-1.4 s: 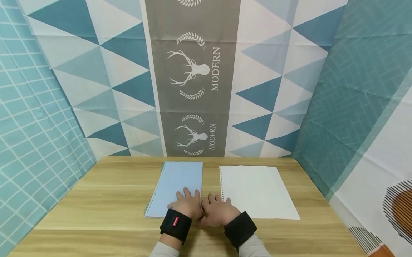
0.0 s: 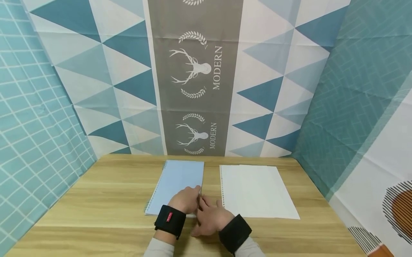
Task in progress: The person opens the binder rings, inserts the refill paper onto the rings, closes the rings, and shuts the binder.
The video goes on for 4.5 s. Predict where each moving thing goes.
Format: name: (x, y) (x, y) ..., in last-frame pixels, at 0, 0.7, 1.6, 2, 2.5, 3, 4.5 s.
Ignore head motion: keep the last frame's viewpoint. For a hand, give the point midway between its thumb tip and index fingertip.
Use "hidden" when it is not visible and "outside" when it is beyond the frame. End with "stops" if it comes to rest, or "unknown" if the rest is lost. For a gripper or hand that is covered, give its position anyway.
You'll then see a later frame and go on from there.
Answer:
light blue ring binder notebook: (178, 186) (178, 187) (171, 185) (160, 184) (157, 186) (157, 187) (160, 187)
left hand: (195, 200) (198, 203) (148, 167) (115, 171) (113, 188) (115, 196) (157, 192)

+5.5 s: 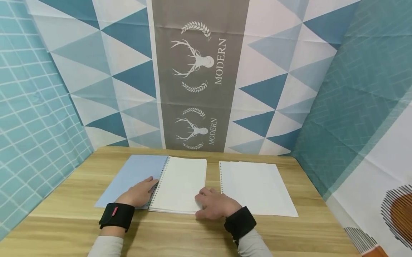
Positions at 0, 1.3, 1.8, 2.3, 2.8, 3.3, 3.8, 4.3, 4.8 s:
left hand: (150, 187) (147, 195) (148, 198) stops
right hand: (191, 212) (166, 218) unknown

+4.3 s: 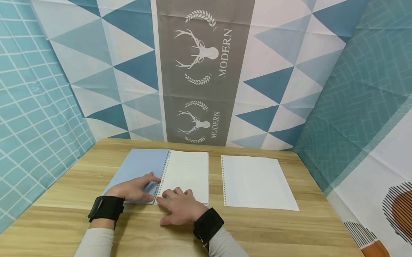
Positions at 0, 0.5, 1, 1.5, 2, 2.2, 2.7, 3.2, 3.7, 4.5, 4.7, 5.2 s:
right hand: (152, 213) (152, 216) (152, 215) (152, 213) (153, 202) (154, 198) (153, 198) (153, 199) (153, 199) (151, 200) (150, 203) (153, 210)

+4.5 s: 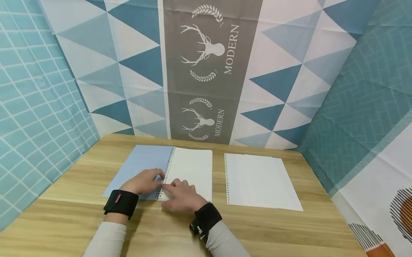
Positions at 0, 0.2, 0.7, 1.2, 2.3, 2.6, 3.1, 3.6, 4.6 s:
right hand: (155, 196) (154, 200) (157, 207) stops

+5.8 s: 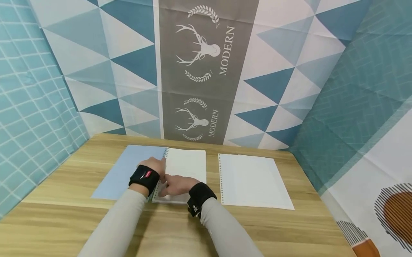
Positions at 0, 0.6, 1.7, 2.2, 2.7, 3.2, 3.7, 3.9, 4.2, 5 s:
left hand: (158, 171) (158, 173) (160, 169) (160, 167) (160, 167) (160, 164) stops
right hand: (155, 189) (163, 179) (159, 166) (159, 165) (159, 164) (160, 164) (160, 163) (159, 162) (159, 162) (160, 155)

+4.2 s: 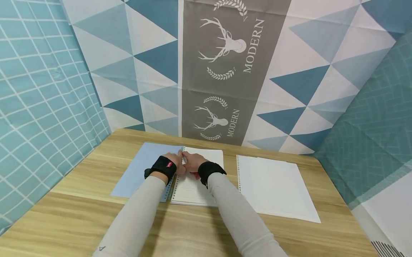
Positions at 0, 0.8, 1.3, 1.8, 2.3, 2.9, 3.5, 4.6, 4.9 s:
left hand: (177, 160) (175, 162) (178, 155) (178, 154) (179, 154) (177, 158) (176, 162) (180, 151) (180, 151)
right hand: (176, 160) (178, 154) (177, 154) (177, 153) (178, 153) (176, 156) (177, 162) (191, 189) (194, 188)

